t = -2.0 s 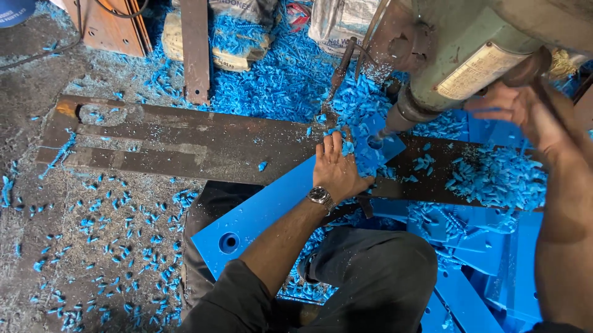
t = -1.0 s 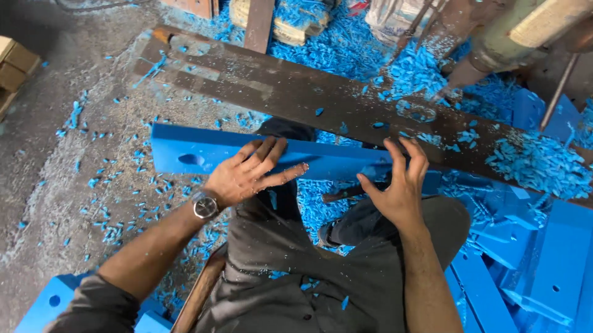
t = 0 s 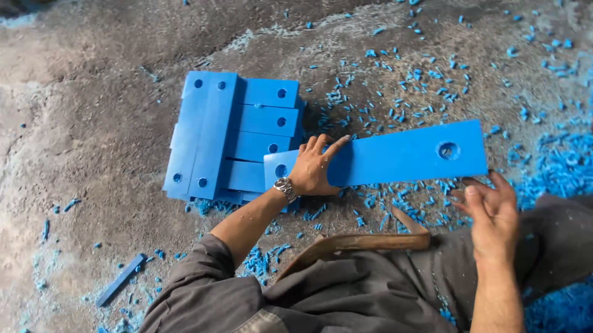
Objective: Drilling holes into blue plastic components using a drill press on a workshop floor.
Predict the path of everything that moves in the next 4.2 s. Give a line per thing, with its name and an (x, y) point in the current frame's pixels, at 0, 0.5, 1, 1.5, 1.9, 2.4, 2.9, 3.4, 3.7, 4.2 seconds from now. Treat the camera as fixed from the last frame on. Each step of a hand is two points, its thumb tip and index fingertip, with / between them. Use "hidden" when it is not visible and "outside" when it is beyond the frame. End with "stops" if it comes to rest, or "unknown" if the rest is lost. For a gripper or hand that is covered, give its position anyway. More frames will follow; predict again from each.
blue plastic plate with two holes: (375, 157) (241, 137) (227, 133) (257, 153) hidden hidden hidden hidden hidden hidden
left hand: (336, 192)/(346, 136) (258, 154)/(233, 138) (246, 144)/(225, 134) (421, 206)/(426, 195) outside outside outside outside (473, 320)/(557, 326) (465, 228)/(504, 196)
right hand: (471, 191)/(486, 176) (340, 217)/(343, 207) (343, 215)/(348, 207) (428, 223)/(436, 214) outside outside outside outside outside/(573, 328) outside

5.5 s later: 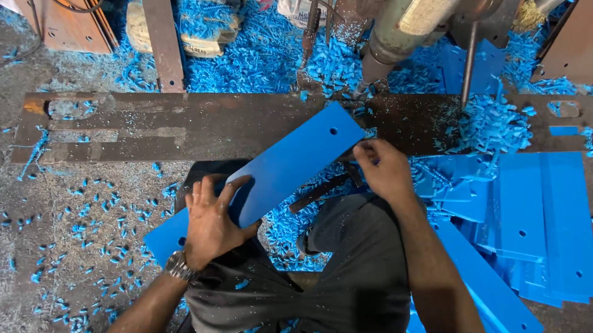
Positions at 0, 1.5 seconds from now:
blue plastic plate with two holes: (258, 185) (276, 156)
left hand: (254, 225)/(245, 176) (343, 149)/(324, 92)

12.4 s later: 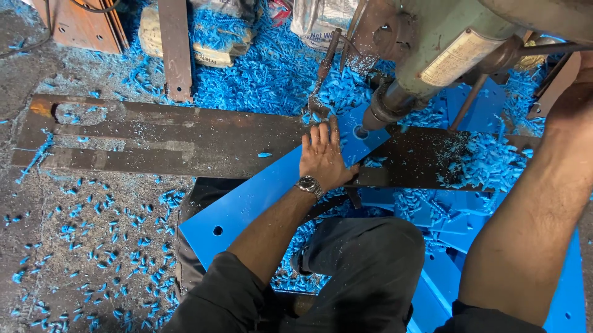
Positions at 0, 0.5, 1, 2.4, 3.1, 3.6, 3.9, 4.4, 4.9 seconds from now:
right hand: outside/(592, 37) outside/(578, 65) outside/(586, 73) outside/(579, 79) outside/(579, 87) outside/(583, 102) outside/(583, 98) outside/(587, 103) outside/(581, 109)

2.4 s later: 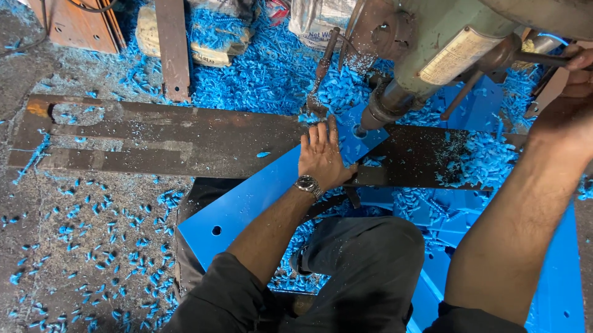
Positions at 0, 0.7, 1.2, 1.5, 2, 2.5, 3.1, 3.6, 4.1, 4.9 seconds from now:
right hand: outside/(579, 81) outside/(579, 88) outside/(583, 104) outside/(583, 100) outside/(587, 105) outside/(581, 111) outside/(577, 121) outside/(574, 125) outside/(570, 128) outside/(576, 137)

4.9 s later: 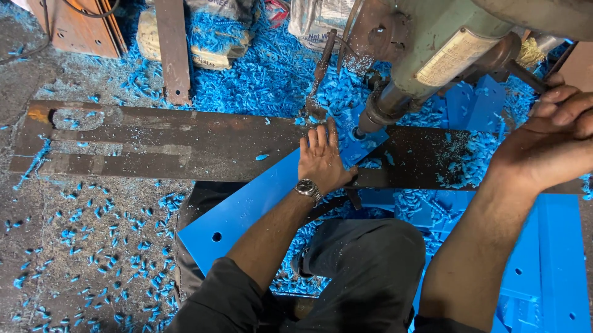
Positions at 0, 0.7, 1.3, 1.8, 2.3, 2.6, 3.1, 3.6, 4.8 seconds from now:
blue plastic plate with two holes: (286, 185) (287, 186) (287, 184) (287, 184) (288, 185) (285, 194) (238, 269) (236, 285) (241, 226)
metal drill press feed handle: (498, 56) (499, 56) (503, 57) (501, 55) (503, 58) (505, 59) (507, 68) stops
left hand: (356, 171)/(326, 117) (357, 170)/(327, 119) (357, 170)/(327, 116) (357, 168)/(327, 116) (358, 171)/(327, 118) (353, 186)/(325, 128) (311, 255)/(297, 197) (307, 270)/(297, 220) (230, 209)/(211, 197)
right hand: outside/(572, 133) outside/(567, 138) outside/(568, 142) outside/(560, 140) outside (500, 135)/(485, 160) (332, 216)/(336, 202) (319, 265)/(322, 259) (367, 230)/(356, 224)

